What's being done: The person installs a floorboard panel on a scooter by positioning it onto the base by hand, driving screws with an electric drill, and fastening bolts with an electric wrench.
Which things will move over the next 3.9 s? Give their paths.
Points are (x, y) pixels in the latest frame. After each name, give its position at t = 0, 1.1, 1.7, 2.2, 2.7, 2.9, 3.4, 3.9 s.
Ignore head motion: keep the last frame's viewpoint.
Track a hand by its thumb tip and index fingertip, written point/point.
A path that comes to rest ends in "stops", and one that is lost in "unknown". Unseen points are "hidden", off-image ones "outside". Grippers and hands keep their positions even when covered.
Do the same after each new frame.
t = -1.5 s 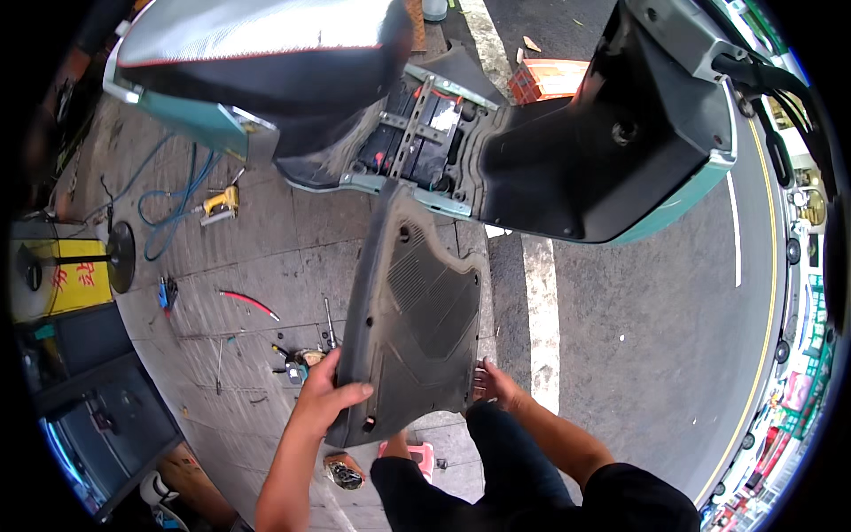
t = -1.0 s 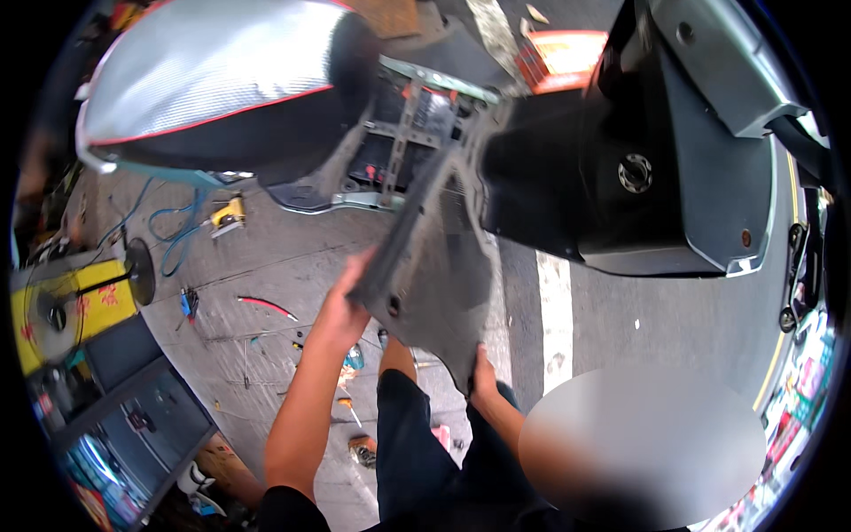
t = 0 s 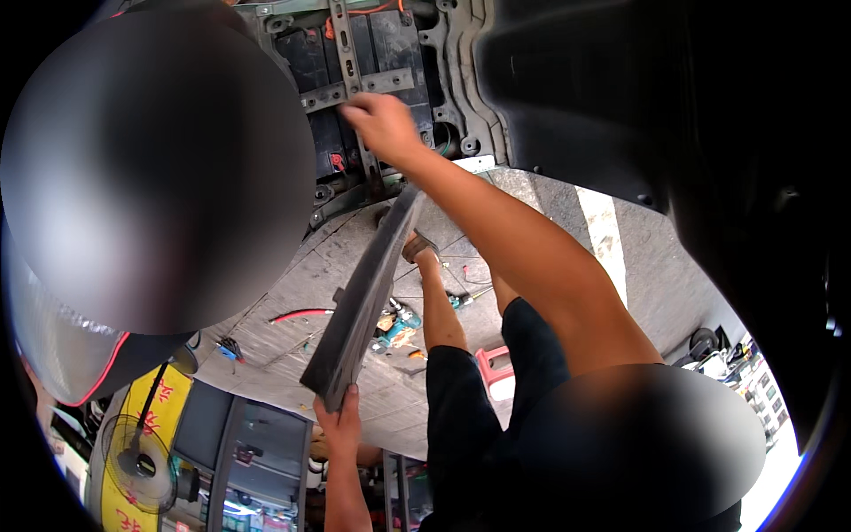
dark gray floorboard panel: (366, 299) (374, 299) (399, 118) (447, 90) (398, 89) (408, 86) (390, 90) (378, 89)
left hand: (354, 386)/(347, 374) (360, 386)/(347, 362) (428, 168)/(412, 146) (462, 49)/(425, 21) (331, 135)/(336, 110) (382, 130)/(374, 94) (333, 143)/(344, 119) (308, 183)/(282, 168)
right hand: (345, 108)/(348, 109) (478, 136)/(472, 128) (504, 203)/(480, 205) (486, 176)/(464, 173) (475, 174)/(458, 173) (481, 171)/(463, 170) (479, 175)/(462, 173) (469, 170)/(458, 173)

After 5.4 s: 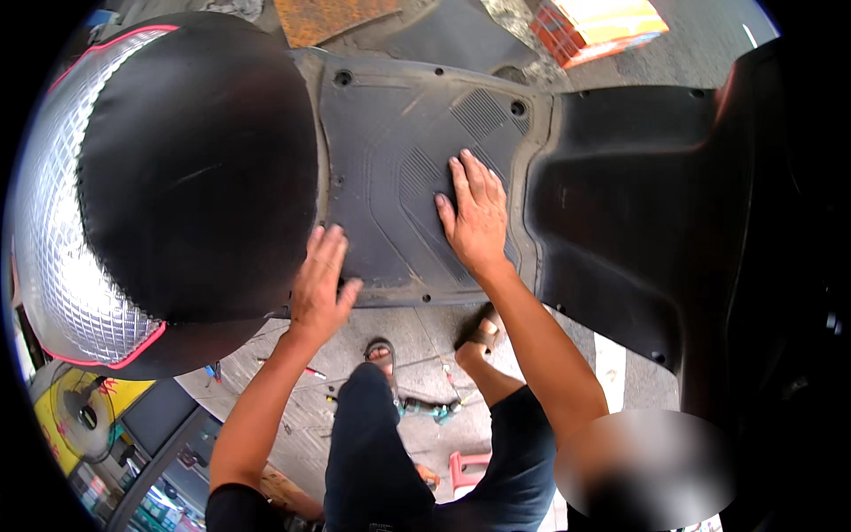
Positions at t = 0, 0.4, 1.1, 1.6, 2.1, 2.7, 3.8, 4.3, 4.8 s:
dark gray floorboard panel: (423, 184) (420, 184) (433, 188) (411, 204) (427, 203) (425, 202) (407, 161) (404, 162) (413, 167)
left hand: (353, 281)/(343, 238) (381, 301)/(378, 241) (383, 238)/(401, 230) (348, 284)/(376, 264) (353, 287)/(373, 257) (362, 280)/(391, 256) (405, 237)/(400, 202) (408, 82)/(391, 49) (426, 59)/(409, 46)
right hand: (441, 197)/(456, 161) (446, 188)/(462, 153) (443, 218)/(464, 191) (429, 275)/(433, 238) (455, 276)/(472, 262) (481, 280)/(495, 271) (396, 46)/(407, 35) (397, 43)/(410, 39) (483, 58)/(496, 59)

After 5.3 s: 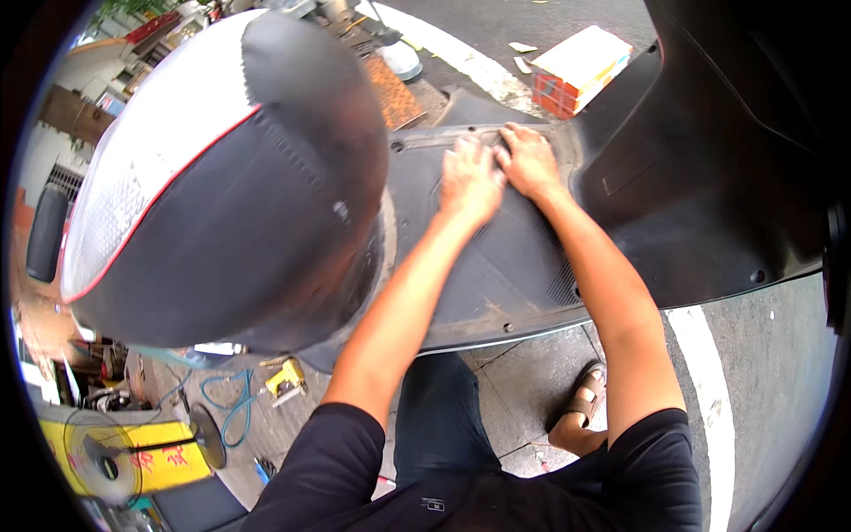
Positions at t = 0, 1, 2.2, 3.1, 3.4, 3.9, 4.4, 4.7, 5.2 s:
dark gray floorboard panel: (479, 239) (536, 249) (490, 238) stops
dark green cordless drill with yellow bit: hidden hidden hidden (623, 433) (616, 421) (616, 389) (615, 372) (609, 360) (625, 350)
left hand: (501, 175)/(487, 148) (484, 291)/(490, 278) (500, 331)/(510, 320) (512, 314)/(524, 312) (516, 311)/(525, 309) (515, 314)/(525, 311) (515, 313)/(522, 310) (512, 312)/(519, 311) (499, 306)/(513, 306)
right hand: (496, 149)/(504, 129) (635, 479)/(633, 483) (575, 484)/(571, 487) (598, 472)/(618, 447) (590, 461)/(621, 438) (594, 437)/(624, 402) (605, 422)/(636, 383) (595, 420)/(621, 382) (619, 413)/(631, 371)

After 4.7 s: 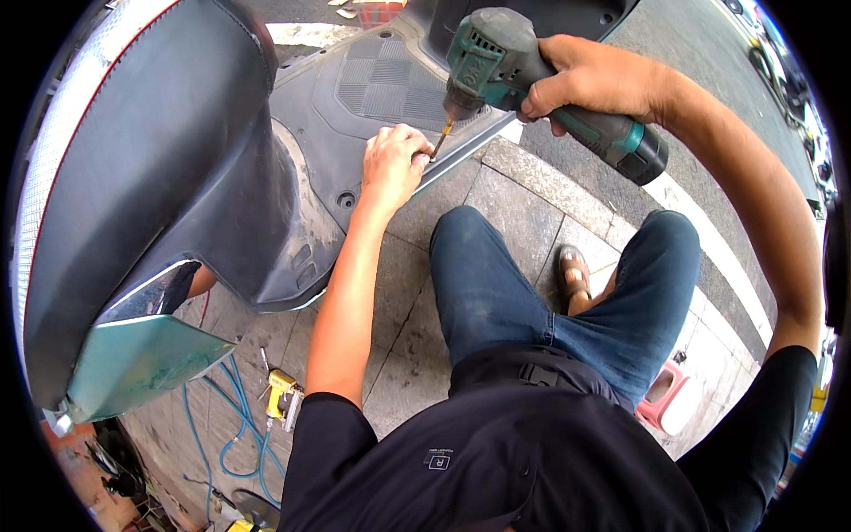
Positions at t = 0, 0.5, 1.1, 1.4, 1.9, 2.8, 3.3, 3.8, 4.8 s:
dark green cordless drill with yellow bit: (505, 69) (515, 67) (479, 53) (505, 39) (547, 53) (455, 39) (434, 40) (440, 54) (487, 84)
left hand: (423, 157)/(428, 151) (408, 156)/(420, 147) (397, 153)/(403, 139) (389, 153)/(392, 139) (388, 153)/(390, 138) (391, 154)/(391, 136) (418, 163)/(395, 138) (431, 189)/(405, 135) (432, 181)/(406, 127)
right hand: (534, 109)/(536, 96) (550, 101)/(538, 91) (534, 62)/(517, 52) (542, 60)/(516, 57) (570, 74)/(538, 69) (513, 45)/(473, 42) (491, 44)/(472, 40) (500, 51)/(464, 45) (493, 35)/(461, 44)

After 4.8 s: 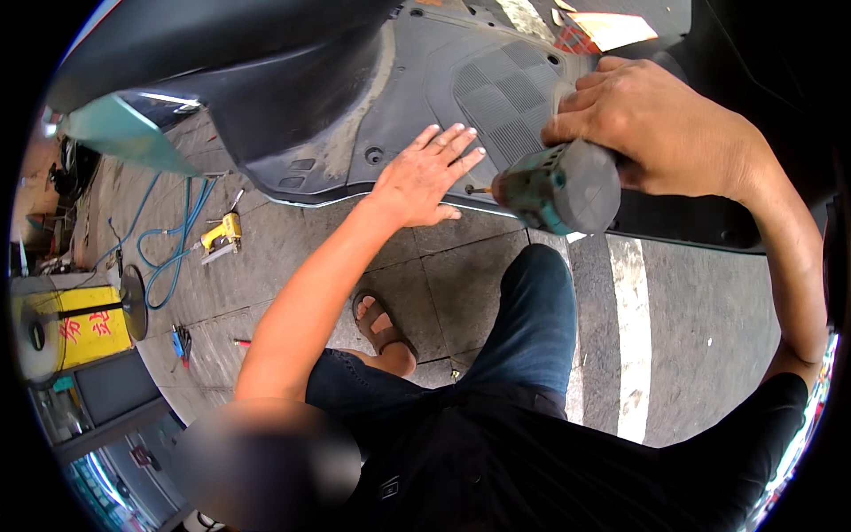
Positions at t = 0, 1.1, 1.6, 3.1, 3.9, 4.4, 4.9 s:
dark green cordless drill with yellow bit: (561, 186) (395, 263) (418, 245) (413, 245) (420, 247) stops
left hand: (459, 207)/(482, 146) (324, 401)/(329, 401) (277, 372)/(269, 380) (260, 378)/(260, 372) (381, 376)/(380, 382) (387, 380)/(381, 387) (384, 412)/(377, 408)
right hand: (616, 151)/(577, 130) (434, 231)/(439, 232) (450, 237)/(461, 233) (453, 241)/(466, 234) (457, 241)/(468, 239) (497, 258)/(503, 258) (485, 278)/(494, 280)

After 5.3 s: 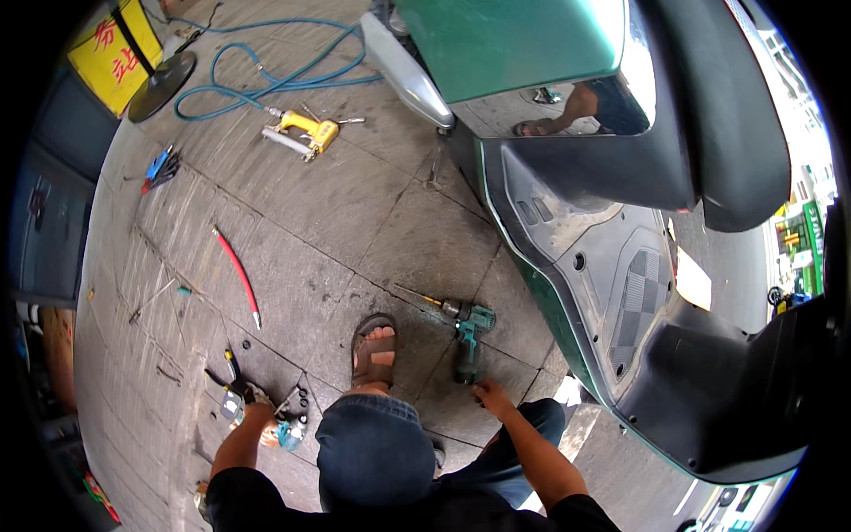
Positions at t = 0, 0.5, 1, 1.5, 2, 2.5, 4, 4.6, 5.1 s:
teal cordless impact wrench: (277, 427) (278, 447) (394, 325) (673, 478) (703, 528) (680, 514) (711, 381) (726, 260) (721, 252)
long steel socket extension: hidden hidden hidden (628, 335) (670, 422) (675, 409) (646, 310) (650, 267) (652, 269)
handful of silver bolts: hidden hidden hidden hidden hidden (549, 361) (574, 287) (581, 310) (588, 298)
left hand: (273, 428)/(268, 421) (290, 435)/(279, 432) (316, 304)/(310, 304) (585, 351)/(567, 351) (638, 397)/(623, 410) (580, 348)/(580, 357) (558, 257)/(579, 253) (582, 278)/(595, 275) (591, 262)/(605, 259)
right hand: (474, 387)/(475, 391) (472, 385)/(473, 389) (408, 344)/(420, 304) (533, 426)/(565, 400) (573, 483)/(579, 474) (603, 476)/(608, 450) (697, 400)/(691, 375) (728, 314)/(719, 319) (727, 310)/(717, 310)

